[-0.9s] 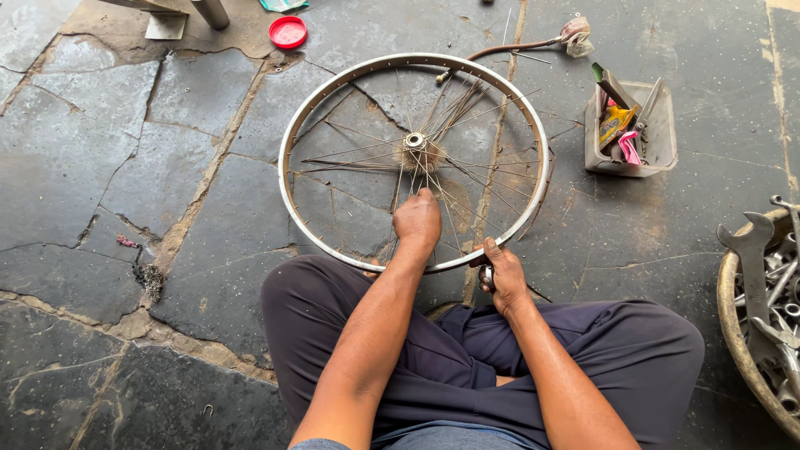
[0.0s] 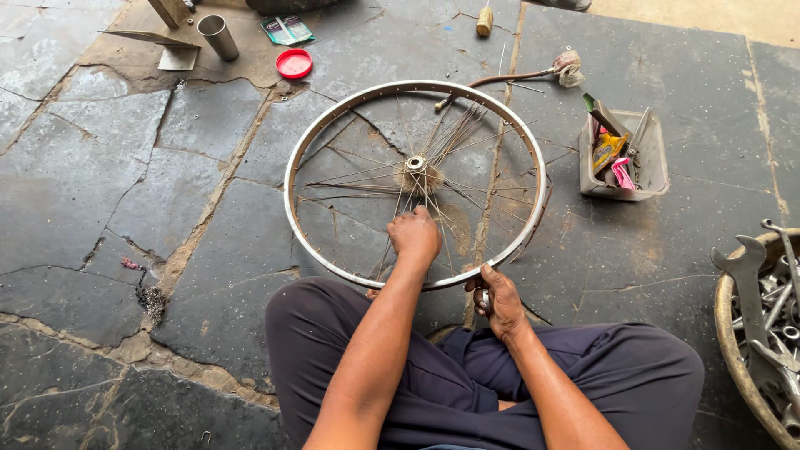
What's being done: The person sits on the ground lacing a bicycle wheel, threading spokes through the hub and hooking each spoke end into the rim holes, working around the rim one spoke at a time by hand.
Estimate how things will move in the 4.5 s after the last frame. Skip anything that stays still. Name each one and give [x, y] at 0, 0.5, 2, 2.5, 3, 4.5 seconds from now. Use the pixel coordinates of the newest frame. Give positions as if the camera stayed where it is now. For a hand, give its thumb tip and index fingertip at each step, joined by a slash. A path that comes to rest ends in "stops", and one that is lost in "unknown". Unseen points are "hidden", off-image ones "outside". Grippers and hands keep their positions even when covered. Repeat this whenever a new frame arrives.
round metal spoke wrench: [484, 299] [481, 303] [486, 302] [488, 307] [553, 292] [507, 273]
left hand: [425, 225]/[417, 216] [421, 225]/[410, 217] [450, 243]/[441, 233] [452, 253]/[435, 234] [459, 264]/[434, 229] [477, 285]/[480, 268]
right hand: [489, 265]/[469, 273] [484, 267]/[470, 284] [489, 264]/[469, 278] [486, 266]/[471, 288] [554, 265]/[545, 273] [517, 266]/[513, 262]

